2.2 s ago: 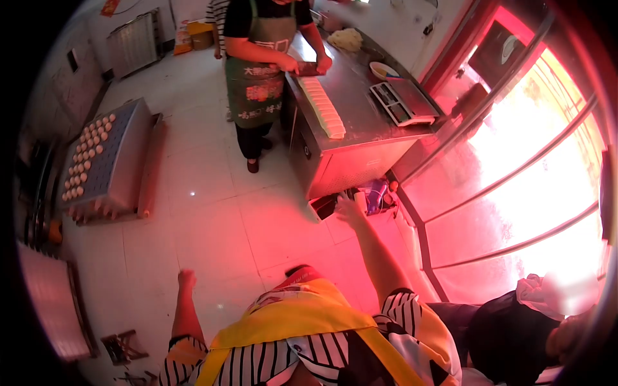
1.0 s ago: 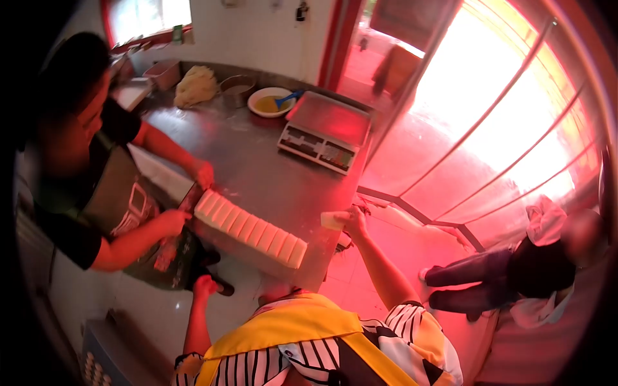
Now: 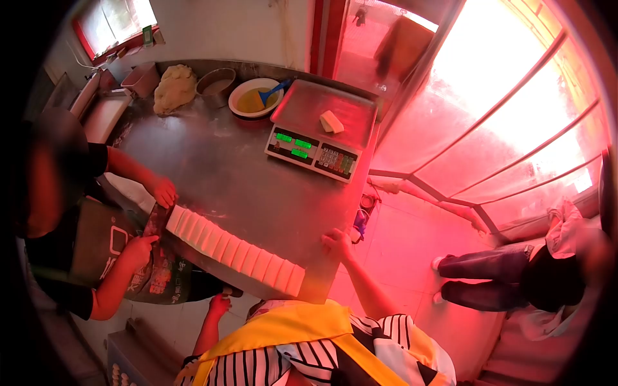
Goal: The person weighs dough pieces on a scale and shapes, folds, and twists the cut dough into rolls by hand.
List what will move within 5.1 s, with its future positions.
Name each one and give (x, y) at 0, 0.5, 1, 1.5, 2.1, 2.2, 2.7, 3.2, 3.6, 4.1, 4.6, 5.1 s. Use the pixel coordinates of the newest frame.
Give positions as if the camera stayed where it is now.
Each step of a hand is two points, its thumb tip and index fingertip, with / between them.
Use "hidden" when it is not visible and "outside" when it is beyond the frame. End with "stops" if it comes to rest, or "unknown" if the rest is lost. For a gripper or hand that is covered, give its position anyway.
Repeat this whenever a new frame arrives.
folded dough piece: (331, 122) (331, 122) (329, 121) (263, 186) stops
folded dough piece: (295, 281) (295, 281) (295, 281) (295, 281) (295, 279) (296, 281) (326, 118) (330, 124) (330, 124) (325, 122) (270, 204) (272, 203)
left hand: (229, 302)/(229, 298) (234, 314)/(232, 311) (235, 316)/(234, 313) (232, 314)/(231, 312) (231, 309)/(231, 306) (232, 309)/(232, 306) (233, 311)/(233, 308) (234, 305)/(233, 303) (235, 302)/(234, 299) (237, 312)/(237, 310) stops
right hand: (323, 236)/(324, 237) (333, 199)/(333, 203) (324, 122)/(340, 123) (264, 187)/(269, 174) (293, 286)/(294, 265) (294, 287)/(294, 267) (330, 117)/(337, 111) (336, 198)/(340, 192) (350, 149)/(354, 147) (324, 122)/(334, 122) (277, 201)/(285, 190) (282, 273)/(289, 262)

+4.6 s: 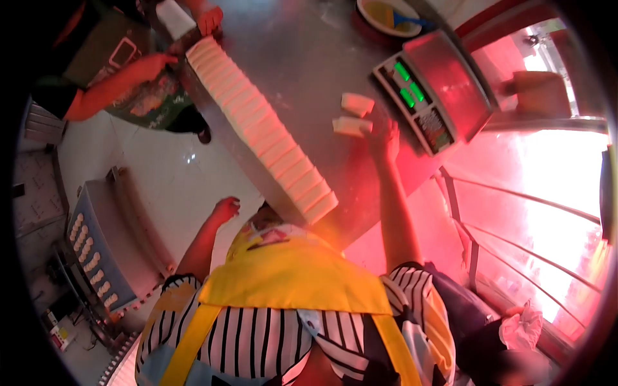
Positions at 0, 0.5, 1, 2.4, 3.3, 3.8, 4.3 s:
folded dough piece: (322, 207) (321, 210) (456, 98) (440, 104) (363, 151) stops
layered dough piece: (313, 197) (313, 197) (313, 197) (313, 197) (312, 196) (444, 96) (459, 101)
right hand: (364, 130)/(378, 124) (326, 208)/(340, 201) (467, 98)/(466, 100) (448, 108)/(455, 107) (317, 195)/(330, 190) (452, 103)/(452, 93) (437, 129)/(437, 127)

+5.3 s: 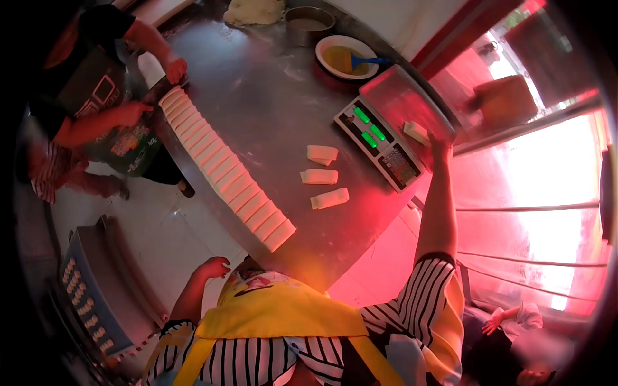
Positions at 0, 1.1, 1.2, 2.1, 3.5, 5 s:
layered dough piece: (417, 133) (299, 224) (301, 224) (325, 242) (330, 238) (324, 240)
left hand: (230, 271)/(230, 266) (294, 228)/(294, 219) (296, 225)/(297, 220) (323, 232)/(328, 229) (328, 236)/(331, 233) (321, 229)/(321, 225)
right hand: (429, 131)/(437, 138) (304, 230)/(315, 218) (309, 232)/(318, 221) (325, 251)/(333, 243) (339, 245)/(330, 242) (329, 245)/(335, 244)

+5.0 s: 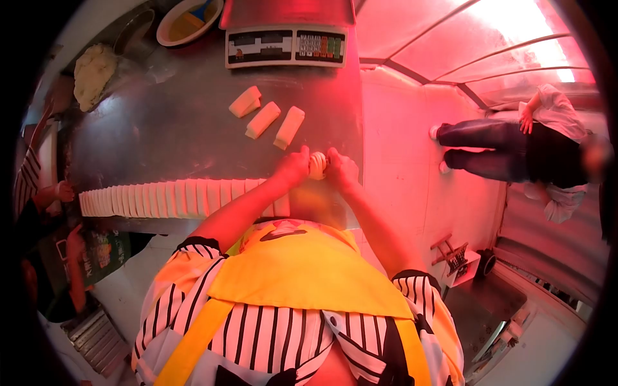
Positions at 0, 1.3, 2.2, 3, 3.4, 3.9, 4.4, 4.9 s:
layered dough piece: (318, 165) (326, 124) stops
layered dough piece: (282, 206) (302, 183) (310, 169) (325, 177) (322, 170) (314, 181) stops
left hand: (306, 159)/(304, 156) (267, 157)/(289, 177) (305, 164)/(307, 162) (319, 174)/(316, 170) (317, 167)/(317, 162) (308, 179)/(309, 171) (305, 179)/(304, 173) (304, 177)/(300, 172)
right hand: (326, 164)/(330, 159) (308, 193)/(307, 173) (321, 179)/(325, 165) (330, 159)/(325, 165) (332, 164)/(326, 172) (323, 185)/(325, 177) (323, 181)/(328, 175) (320, 177)/(325, 171)

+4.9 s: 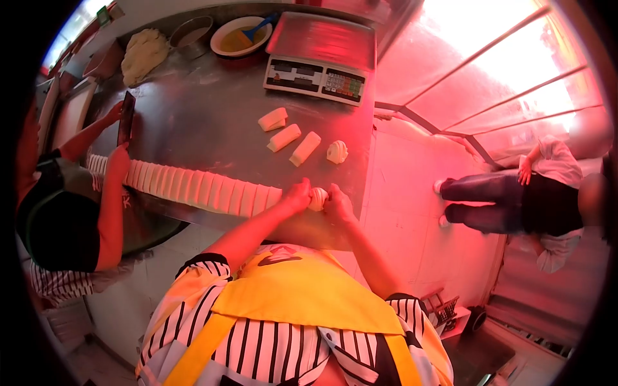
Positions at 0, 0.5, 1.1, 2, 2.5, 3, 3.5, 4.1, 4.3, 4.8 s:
folded dough piece: (272, 120) (277, 117) (262, 121) (226, 122) stops
folded dough piece: (284, 138) (284, 138) (284, 138) (284, 138) (284, 138) (284, 138) (284, 138) (244, 130) (248, 128) (246, 125)
folded dough piece: (305, 149) (305, 149) (305, 149) (305, 149) (275, 125) (274, 132) (276, 133) (271, 134) (272, 134) (269, 139)
layered dough piece: (337, 152) (337, 152) (337, 152) (337, 152) (337, 152) (344, 145) (349, 132) stops
layered dough piece: (318, 199) (310, 202) (311, 197) (310, 197) (309, 145) (326, 135) (326, 129) stops
left hand: (310, 194)/(307, 189) (273, 130)/(270, 112) (263, 125)/(255, 119) (292, 145)/(296, 120) (283, 141)/(288, 116) (320, 140)/(331, 123) (282, 129)/(280, 107) (236, 134)/(232, 125) (248, 141)/(243, 134) (244, 135)/(235, 117)
right hand: (324, 197)/(329, 194) (308, 210)/(305, 185) (311, 205)/(307, 182) (312, 204)/(307, 181) (310, 155)/(307, 134) (339, 147)/(346, 128) (324, 144)/(332, 127) (263, 143)/(268, 126) (268, 140)/(274, 125) (266, 138)/(276, 125)

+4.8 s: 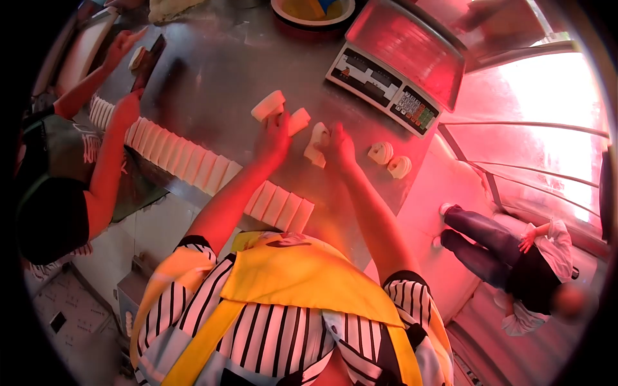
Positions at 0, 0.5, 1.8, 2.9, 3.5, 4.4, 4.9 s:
folded dough piece: (317, 144) (331, 137) (318, 135) stops
layered dough piece: (301, 216) (301, 216) (317, 213) (345, 201) (353, 210) (347, 198) (354, 196)
left hand: (290, 134)/(285, 110) (320, 153)/(320, 137) (298, 186)/(316, 202) (339, 194)/(341, 187) (351, 215)/(355, 212) (349, 199)/(353, 195) (353, 196)/(353, 193)
right hand: (315, 144)/(329, 131) (329, 141)/(341, 120) (321, 229)/(328, 208) (348, 215)/(351, 200) (368, 199)/(361, 201) (357, 202)/(362, 199) (364, 199)/(369, 199)

